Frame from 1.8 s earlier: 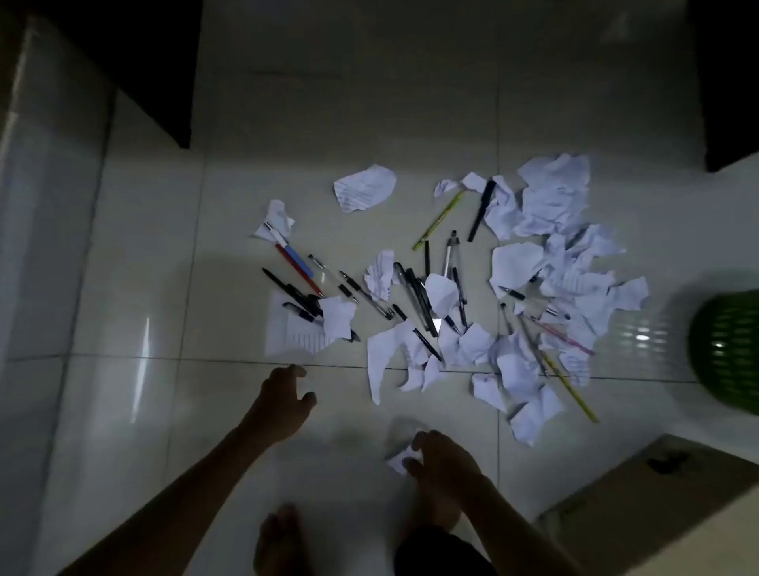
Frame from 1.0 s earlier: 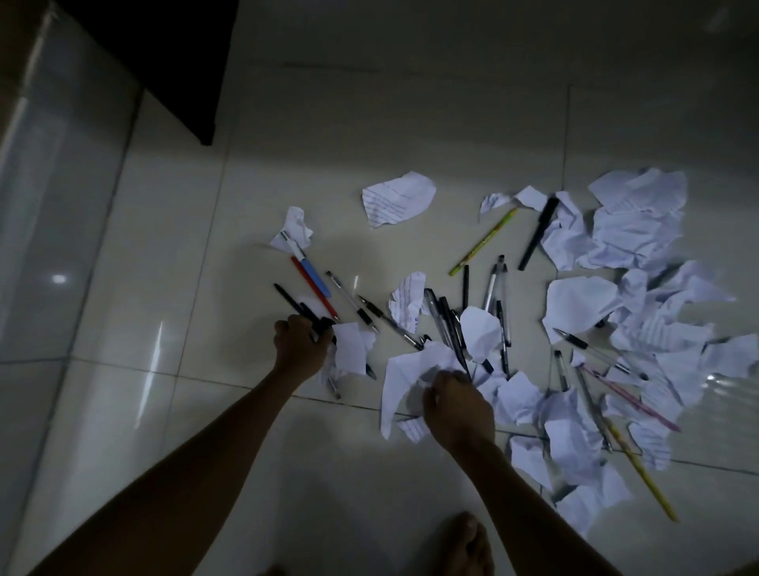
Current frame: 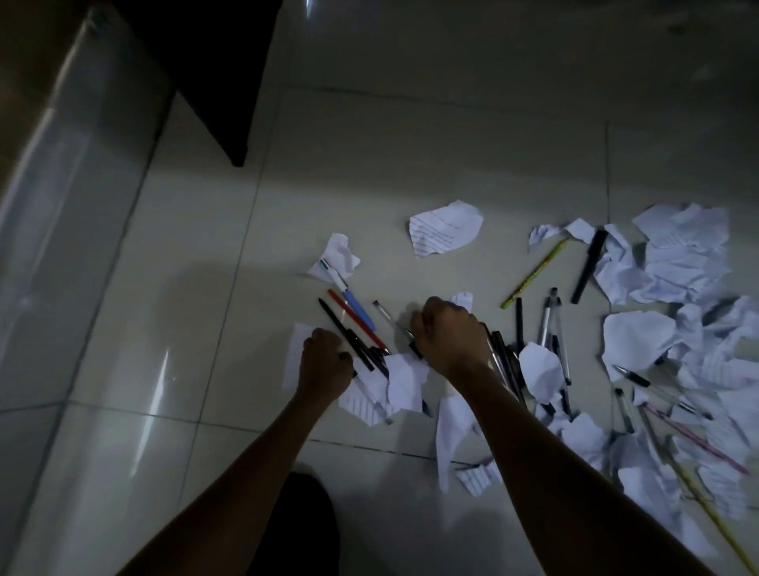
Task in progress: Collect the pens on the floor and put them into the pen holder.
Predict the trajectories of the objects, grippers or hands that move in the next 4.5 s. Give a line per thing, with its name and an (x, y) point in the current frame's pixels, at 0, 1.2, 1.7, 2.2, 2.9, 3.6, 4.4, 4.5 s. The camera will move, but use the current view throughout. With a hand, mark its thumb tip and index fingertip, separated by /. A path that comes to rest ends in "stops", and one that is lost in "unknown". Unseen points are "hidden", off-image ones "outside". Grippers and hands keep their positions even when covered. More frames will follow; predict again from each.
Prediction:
bunch of black pens with a yellow pencil: (351, 354) (341, 333) (337, 320) (318, 302) (356, 344) (368, 339) (356, 325) (357, 322)
bunch of pens with a blue-white pen and red pencil: (353, 304) (346, 290) (347, 277) (379, 250) (433, 268) (405, 293) (436, 308) (431, 315)
left hand: (335, 352)/(335, 345) (340, 321)/(325, 318) (337, 326)/(325, 317) (314, 302)/(312, 294) (377, 336)/(353, 358) (390, 351)/(372, 355) (357, 319)/(347, 323) (357, 317)/(346, 320)
right hand: (420, 311)/(431, 326) (339, 299)/(369, 278) (350, 287)/(355, 274) (371, 263)/(374, 260) (429, 277)/(429, 277) (398, 305)/(410, 307) (436, 319)/(443, 317) (434, 333)/(439, 323)

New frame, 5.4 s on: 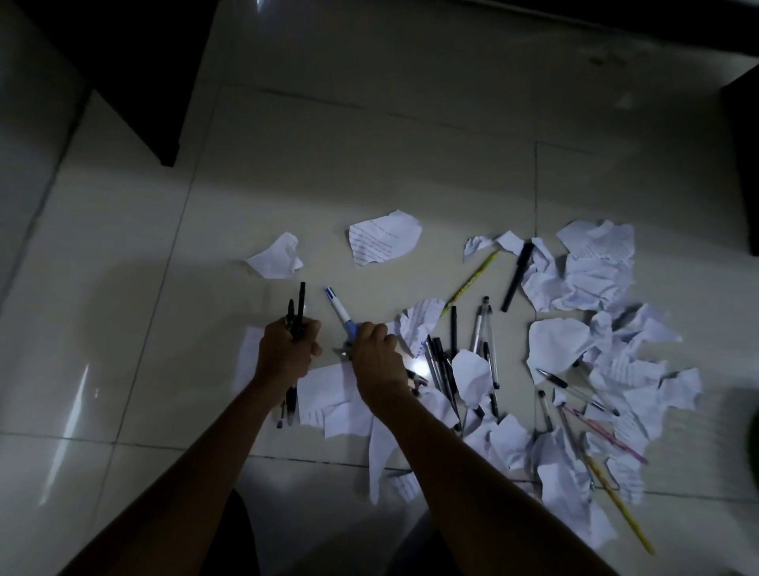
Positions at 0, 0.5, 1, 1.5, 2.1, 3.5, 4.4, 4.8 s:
bunch of black pens with a yellow pencil: (294, 338) (344, 319) (454, 264) (464, 282) (447, 323) (450, 332) (411, 260) (416, 275)
bunch of pens with a blue-white pen and red pencil: (351, 329) (438, 295) (530, 277) (521, 291) (487, 323) (493, 310) (471, 271) (449, 277)
left hand: (316, 321)/(316, 330) (363, 321)/(362, 333) (465, 279)/(447, 284) (464, 297)/(447, 291) (465, 342)/(440, 333) (474, 331)/(465, 339) (425, 253)/(430, 261) (441, 270)/(436, 263)
right hand: (354, 343)/(365, 330) (426, 308)/(435, 306) (517, 279)/(521, 290) (514, 302)/(516, 310) (462, 345)/(484, 340) (477, 307)/(478, 320) (448, 257)/(465, 263) (436, 269)/(435, 275)

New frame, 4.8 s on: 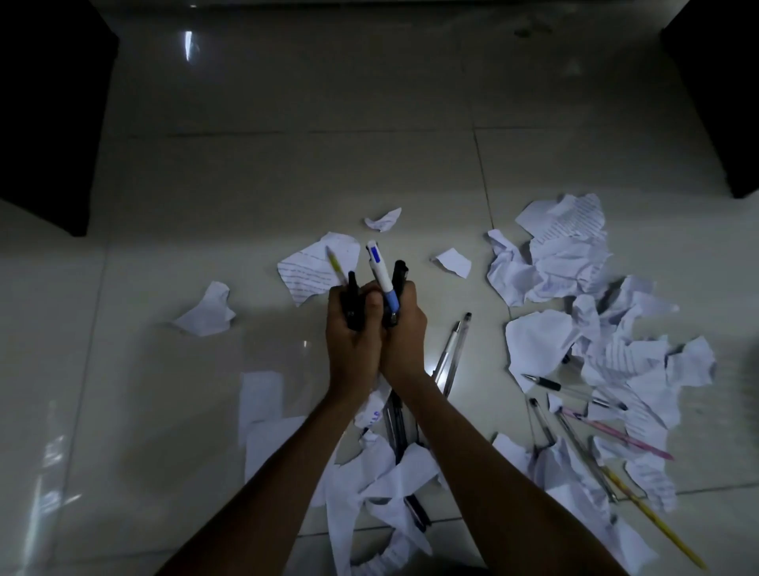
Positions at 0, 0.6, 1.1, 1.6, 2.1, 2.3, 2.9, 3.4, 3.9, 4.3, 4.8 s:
bunch of black pens with a yellow pencil: (351, 303) (333, 272) (376, 245) (347, 236) (324, 299) (342, 294) (144, 276) hidden hidden hidden hidden
bunch of pens with a blue-white pen and red pencil: (391, 297) (400, 285) (398, 308) (408, 291) (478, 262) (483, 261) (466, 206) hidden hidden hidden hidden
left hand: (378, 291)/(371, 285) (384, 277)/(364, 262) (400, 254)/(394, 260) (377, 235)/(379, 224) (362, 252)/(359, 301) (383, 256)/(381, 290) (148, 163)/(86, 271) unknown
right hand: (376, 290)/(374, 299) (380, 292)/(391, 298) (375, 310)/(386, 306) (379, 289)/(397, 307) (452, 220)/(486, 268) (457, 219)/(501, 268) (328, 104)/(423, 184) unknown

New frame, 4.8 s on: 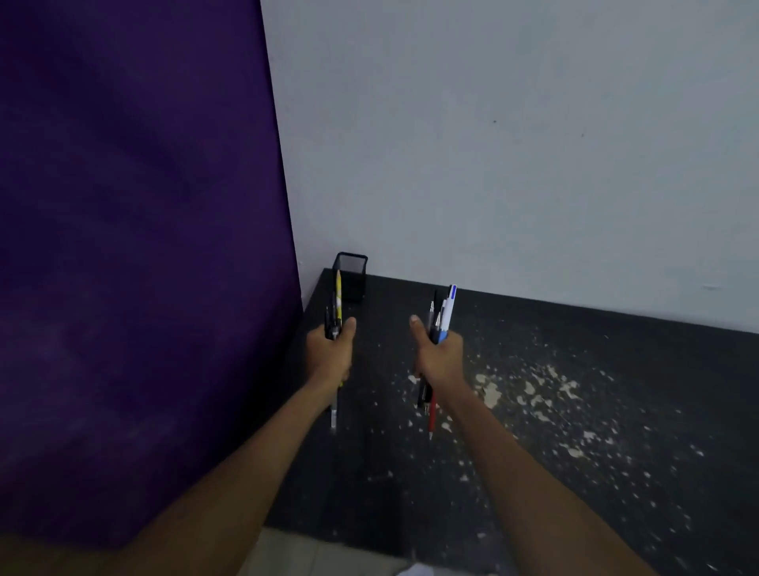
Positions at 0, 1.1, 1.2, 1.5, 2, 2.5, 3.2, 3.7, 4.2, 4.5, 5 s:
bunch of black pens with a yellow pencil: (333, 333) (317, 204) (320, 202) (331, 218) (342, 239) (351, 254) (343, 260) stops
bunch of pens with a blue-white pen and red pencil: (438, 342) (389, 214) (383, 211) (376, 221) (378, 238) (367, 246) (357, 267) stops
left hand: (352, 320)/(345, 339) (326, 186)/(328, 200) (328, 184)/(330, 198) (338, 203)/(342, 218) (351, 226)/(352, 234) (344, 221)/(355, 235) (335, 217)/(354, 228) (329, 227)/(339, 233) (347, 267)/(350, 268) (353, 321)/(354, 321) (346, 427)/(347, 422)
right hand: (414, 319)/(427, 347) (373, 190)/(372, 208) (368, 186)/(367, 203) (359, 198)/(359, 216) (363, 220)/(360, 236) (362, 221)/(356, 237) (381, 224)/(362, 232) (377, 221)/(366, 234) (376, 270)/(373, 275) (385, 313)/(390, 313) (379, 430)/(397, 415)

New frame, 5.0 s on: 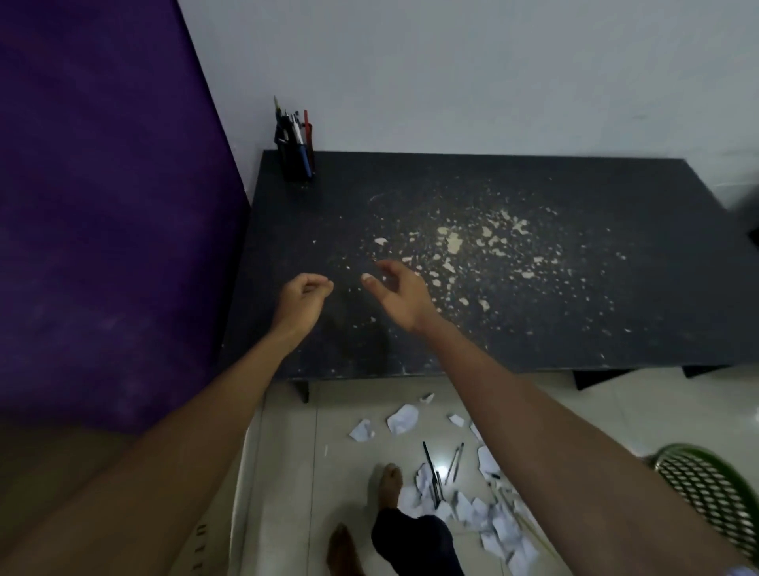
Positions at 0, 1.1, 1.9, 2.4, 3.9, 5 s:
bunch of clear and black pens: (455, 463) (455, 463) (455, 463) (455, 463) (452, 471) (438, 457)
left hand: (329, 281)/(329, 279) (514, 457)/(512, 451) (454, 495)/(460, 490) (437, 497)/(441, 494) (421, 500)/(425, 501) (411, 478)/(414, 475)
right hand: (362, 275)/(376, 266) (579, 449)/(571, 430) (515, 482)/(514, 473) (457, 487)/(460, 484) (452, 471)/(456, 463) (431, 467)/(435, 463)

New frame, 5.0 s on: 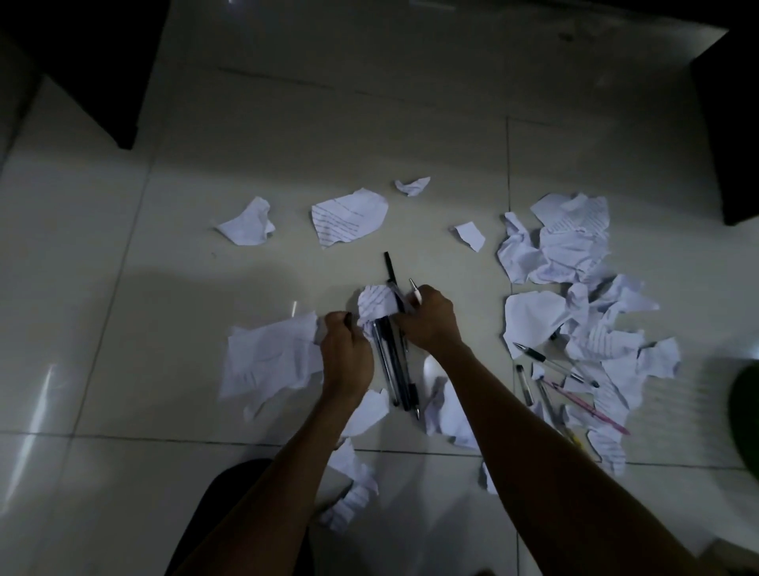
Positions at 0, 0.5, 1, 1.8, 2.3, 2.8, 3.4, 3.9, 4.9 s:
bunch of black pens: (394, 361) (394, 361) (387, 356) (389, 346) (379, 349) (338, 371) (451, 369) (495, 356) (460, 318)
bunch of clear and black pens: (416, 299) (427, 298) (432, 323) (443, 323) (436, 314) (427, 325) (584, 359) (601, 345) (551, 355)
left hand: (343, 329)/(355, 323) (330, 302)/(325, 276) (399, 342)/(374, 351) (406, 354)/(379, 344) (386, 355)/(373, 352) (356, 363)/(353, 382) (492, 366)/(481, 368) (540, 374)/(500, 371) (496, 311)/(484, 315)
right hand: (397, 316)/(407, 309) (418, 314)/(423, 319) (428, 337)/(427, 343) (420, 344)/(412, 344) (420, 312)/(431, 318) (413, 321)/(422, 337) (563, 372)/(561, 377) (580, 353)/(579, 353) (540, 376)/(537, 346)

